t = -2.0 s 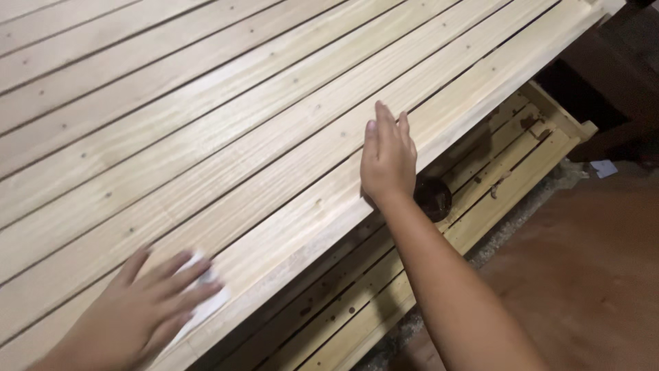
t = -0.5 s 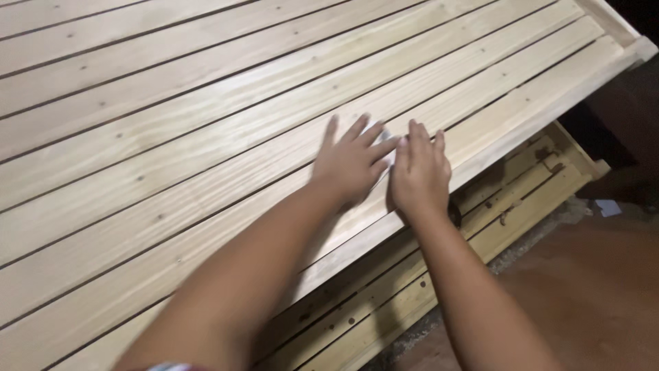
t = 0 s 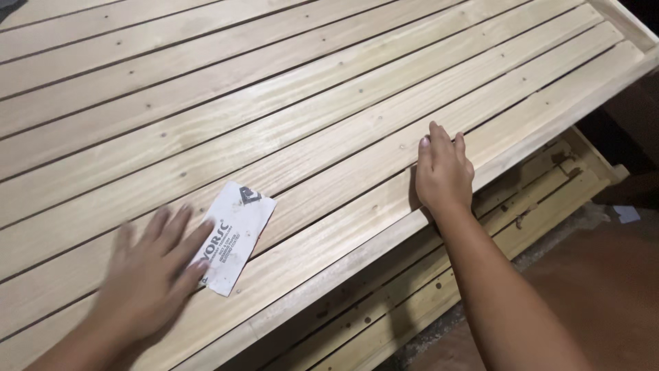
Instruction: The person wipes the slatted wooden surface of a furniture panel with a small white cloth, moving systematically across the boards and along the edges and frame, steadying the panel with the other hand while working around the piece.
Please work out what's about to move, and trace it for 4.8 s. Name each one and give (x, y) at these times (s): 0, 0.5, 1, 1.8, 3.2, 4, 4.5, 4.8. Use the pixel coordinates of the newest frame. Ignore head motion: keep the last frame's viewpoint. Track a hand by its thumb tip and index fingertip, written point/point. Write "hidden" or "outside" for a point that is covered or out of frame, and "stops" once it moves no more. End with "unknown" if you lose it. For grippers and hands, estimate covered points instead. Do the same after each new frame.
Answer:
white printed sandpaper sheet: (233, 237) (353, 136) (296, 179) (230, 204) (317, 121) (367, 107) (314, 150) (329, 112)
left hand: (209, 266)/(213, 216) (356, 139)/(342, 108) (121, 210)/(75, 199) (139, 200)/(96, 186) (138, 206)/(93, 192) stops
right hand: (423, 141)/(433, 124) (393, 153)/(404, 126) (293, 175)/(280, 142) (234, 206)/(210, 179) (306, 124)/(308, 99) (350, 109)/(353, 86) (308, 155)/(300, 135) (311, 118)/(310, 94)

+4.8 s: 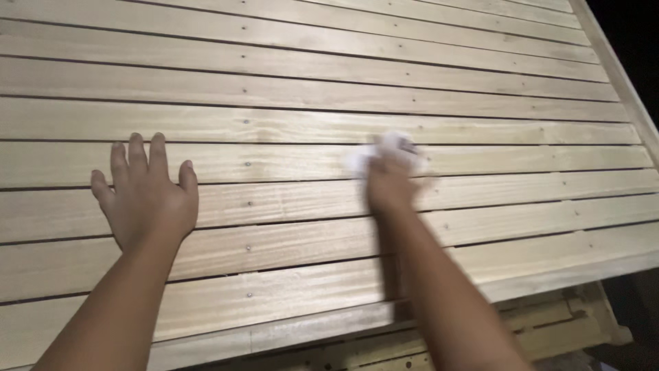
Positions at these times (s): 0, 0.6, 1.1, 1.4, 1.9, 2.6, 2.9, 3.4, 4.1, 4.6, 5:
white printed sandpaper sheet: (385, 159) (402, 132) (315, 113) (355, 100) (383, 89) (358, 89) (224, 107) (372, 89) (392, 85) (339, 80) (357, 73)
left hand: (184, 166)/(154, 136) (186, 175)/(154, 144) (183, 182)/(150, 149) (178, 186)/(146, 154) (171, 196)/(136, 162) (192, 177)/(152, 144) (194, 177)/(154, 142) (194, 180)/(155, 147) (189, 185)/(150, 152) (191, 178)/(151, 145) (193, 180)/(155, 148)
right hand: (367, 158)/(375, 135) (380, 127)/(392, 109) (306, 109)/(314, 87) (335, 97)/(346, 78) (364, 79)/(375, 61) (337, 85)/(349, 63) (221, 114)/(223, 85) (354, 88)/(363, 69) (371, 85)/(390, 69) (315, 90)/(328, 65) (327, 70)/(343, 51)

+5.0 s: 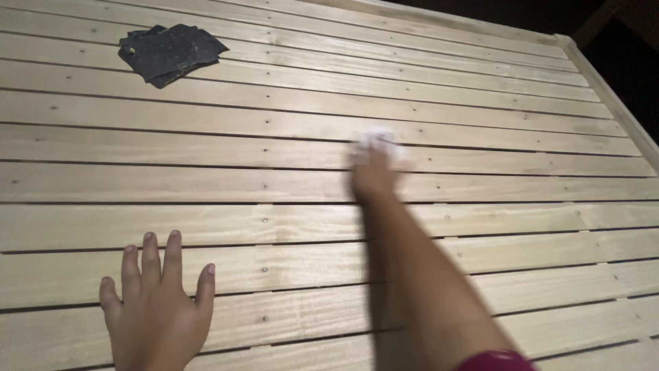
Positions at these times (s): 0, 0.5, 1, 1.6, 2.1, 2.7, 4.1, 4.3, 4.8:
white printed sandpaper sheet: (376, 149) (426, 144) (254, 155) (281, 346) (277, 182) (267, 317) (574, 289) (603, 285) (315, 279)
left hand: (206, 270)/(171, 236) (206, 277)/(172, 237) (210, 271)/(173, 236) (214, 253)/(179, 220) (218, 266)/(180, 230) (202, 251)/(168, 217) (587, 327)/(601, 291) (614, 320)/(631, 286) (330, 308)/(349, 263)
right hand: (346, 147)/(361, 128) (403, 140)/(412, 125) (233, 178)/(234, 154) (272, 370)/(274, 324) (269, 170)/(281, 139) (252, 311)/(260, 265) (618, 321)/(621, 299) (625, 326)/(636, 304) (610, 306)/(623, 293)

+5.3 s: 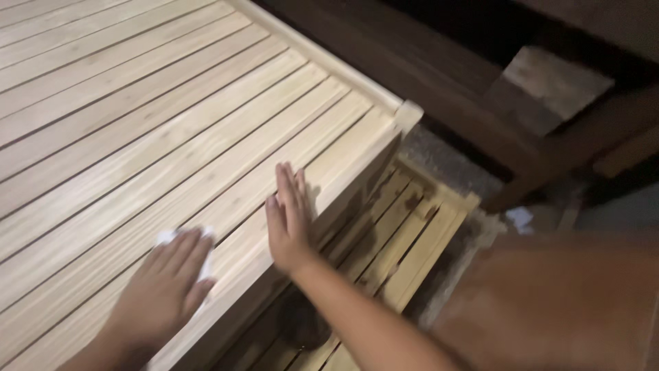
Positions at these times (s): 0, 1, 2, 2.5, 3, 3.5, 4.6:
white printed sandpaper sheet: (183, 258) (140, 282) (175, 181) (70, 203) (35, 195) (124, 128) (175, 104)
left hand: (209, 280)/(206, 233) (166, 280)/(141, 249) (184, 179)/(160, 156) (89, 186)/(50, 173) (42, 181)/(4, 166) (135, 120)/(102, 108) (200, 108)/(185, 90)
right hand: (272, 199)/(280, 167) (351, 144)/(359, 121) (245, 137)/(249, 117) (243, 146)/(248, 120) stops

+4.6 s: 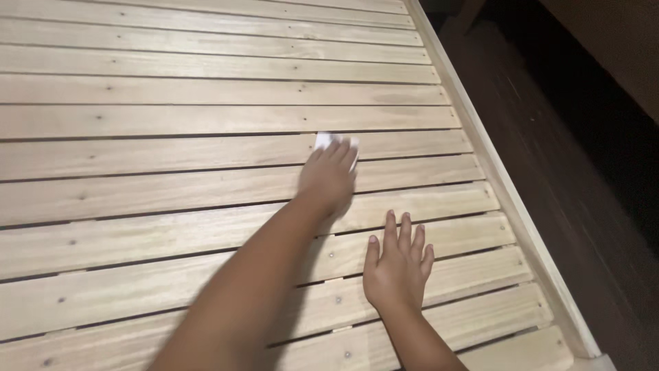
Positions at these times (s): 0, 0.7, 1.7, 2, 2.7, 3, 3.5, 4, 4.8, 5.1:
white printed sandpaper sheet: (336, 153) (317, 171) (348, 272) (410, 181) (291, 126) (203, 153) (393, 162) (302, 179) (238, 240) (453, 198)
left hand: (355, 171)/(352, 145) (338, 192)/(331, 161) (344, 303)/(359, 268) (416, 201)/(414, 172) (298, 130)/(285, 105) (228, 166)/(212, 167) (396, 180)/(389, 157) (317, 187)/(293, 156) (255, 280)/(260, 236) (451, 226)/(453, 201)
right hand: (372, 240)/(393, 212) (365, 239)/(385, 211) (441, 221)/(450, 197) (437, 196)/(447, 173) (443, 199)/(449, 175) (441, 198)/(448, 175) (448, 196)/(452, 173) (472, 203)/(476, 178) (486, 244)/(501, 227) (487, 244)/(499, 232)

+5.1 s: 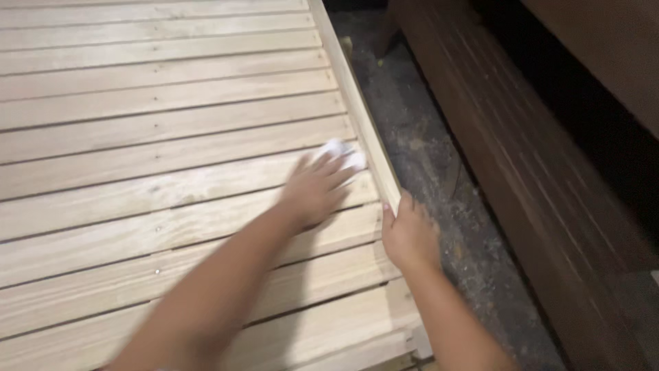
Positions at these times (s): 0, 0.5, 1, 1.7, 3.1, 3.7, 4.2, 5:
white printed sandpaper sheet: (338, 163) (137, 276) (346, 197) (152, 250) (141, 269) (216, 256) (311, 227) (272, 279)
left hand: (346, 192)/(352, 167) (140, 303)/(163, 261) (358, 221)/(355, 188) (264, 231)/(258, 196) (163, 286)/(188, 260) (238, 274)/(257, 259) (331, 250)/(349, 239) (291, 305)/(312, 288)
right hand: (385, 207)/(404, 193) (383, 204)/(403, 189) (385, 204)/(405, 191) (411, 229)/(415, 223) (404, 247)/(419, 243) (413, 248)/(422, 246) stops

